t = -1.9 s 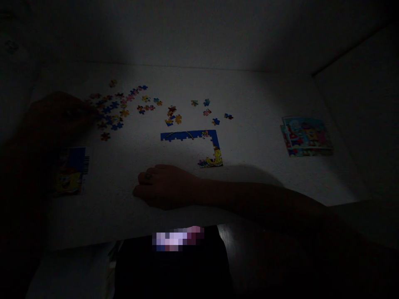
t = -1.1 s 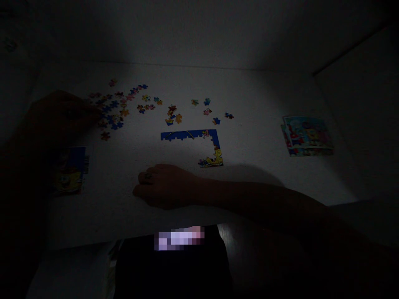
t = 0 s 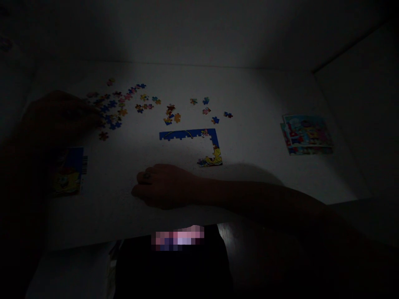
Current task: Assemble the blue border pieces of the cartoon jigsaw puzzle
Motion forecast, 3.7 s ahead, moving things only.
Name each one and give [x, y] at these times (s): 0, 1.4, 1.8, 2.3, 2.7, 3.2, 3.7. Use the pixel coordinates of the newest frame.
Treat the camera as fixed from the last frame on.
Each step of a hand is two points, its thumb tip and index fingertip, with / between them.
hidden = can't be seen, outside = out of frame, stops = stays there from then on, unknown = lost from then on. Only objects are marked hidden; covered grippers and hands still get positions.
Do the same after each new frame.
left hand: [98, 116]/[92, 111] [89, 109]/[87, 110] [77, 104]/[83, 102] [83, 107]/[86, 102] [84, 106]/[91, 102] [76, 104]/[88, 104] [77, 104]/[86, 104]
right hand: [140, 198]/[137, 194] [141, 200]/[139, 196] [140, 200]/[140, 196] [142, 199]/[144, 196] [143, 199]/[145, 196] [143, 197]/[147, 197] [145, 196]/[148, 197]

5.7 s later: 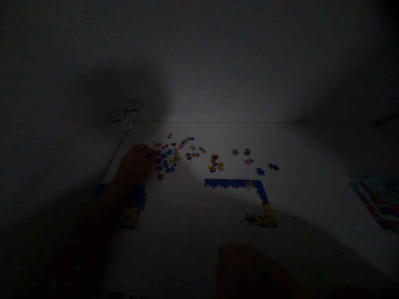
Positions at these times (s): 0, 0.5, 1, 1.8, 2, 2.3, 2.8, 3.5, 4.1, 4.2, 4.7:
left hand: [153, 156]/[158, 156] [152, 155]/[158, 154] [155, 155]/[159, 155] [158, 155]/[162, 151] [159, 155]/[164, 149] [160, 156]/[164, 149] [153, 153]/[158, 150] [148, 155]/[152, 153] [150, 155]/[151, 153] [151, 157]/[152, 155] [149, 155]/[149, 156]

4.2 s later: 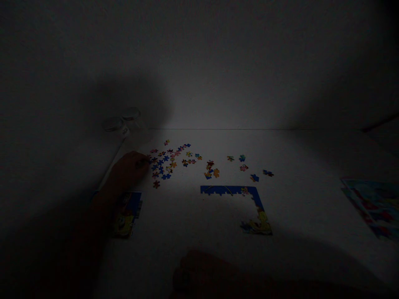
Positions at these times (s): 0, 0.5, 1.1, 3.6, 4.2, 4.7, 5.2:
left hand: [148, 163]/[149, 161] [146, 162]/[146, 163] [157, 167]/[159, 165] [197, 181]/[206, 177] stops

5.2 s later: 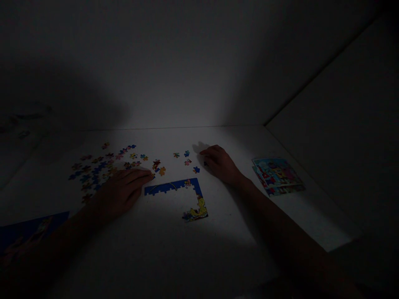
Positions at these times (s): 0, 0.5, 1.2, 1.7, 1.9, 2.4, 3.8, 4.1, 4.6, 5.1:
right hand: [205, 159]/[198, 156] [196, 159]/[185, 155] [216, 161]/[208, 157] [208, 166]/[205, 164] [209, 167]/[206, 165] [204, 168]/[198, 165] [200, 170]/[194, 166] [198, 173]/[194, 172] [198, 173]/[196, 171] [198, 172]/[201, 172]

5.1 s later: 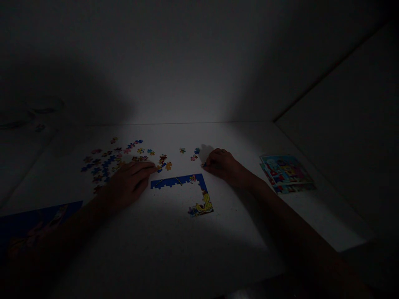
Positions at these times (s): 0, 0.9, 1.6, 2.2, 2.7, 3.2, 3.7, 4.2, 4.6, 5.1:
orange and dark red puzzle piece: [161, 161] [160, 165] [161, 166] [160, 164] [158, 166] [157, 165] [155, 167] [180, 209] stops
left hand: [148, 177]/[158, 170] [154, 173]/[161, 166] [162, 165]/[161, 167] [159, 164]/[165, 161] [161, 167]/[163, 164] [162, 168]/[162, 166] [163, 170]/[164, 170] [180, 206]/[184, 209] [180, 218]/[184, 203] [179, 217]/[184, 213]
right hand: [204, 168]/[207, 168] [207, 165]/[202, 164] [209, 169]/[207, 167] [213, 164]/[208, 161] [209, 172]/[203, 164] [210, 172]/[207, 169] [209, 172]/[206, 168] [209, 173]/[205, 169] [193, 217]/[190, 209] [194, 215]/[193, 211]

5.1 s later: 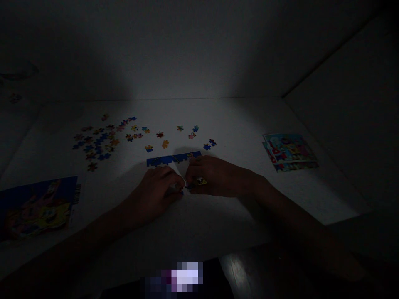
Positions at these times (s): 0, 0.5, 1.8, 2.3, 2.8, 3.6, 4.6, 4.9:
dark blue and red puzzle piece: [213, 142] [213, 142] [213, 142] [213, 142] [213, 142] [213, 141] [216, 134] hidden
orange and dark red puzzle piece: [178, 187] [181, 184] [181, 186] [172, 190] [172, 189] [163, 189] stops
blue and pink puzzle piece: [184, 189] [185, 189] [187, 189] [176, 192] [176, 192] [167, 192] [162, 193] [162, 193]
left hand: [177, 193]/[182, 189] [181, 191]/[185, 186] [181, 191]/[184, 185] [175, 193]/[177, 188] [173, 194]/[174, 189] [162, 195]/[164, 190] [148, 150]/[150, 147] [148, 150]/[151, 147]
right hand: [191, 191]/[189, 187] [191, 193]/[190, 186] [192, 192]/[191, 186] [192, 193]/[192, 187] [213, 141]/[210, 140] [212, 146]/[207, 143] [212, 136]/[209, 136] [206, 130]/[197, 125]

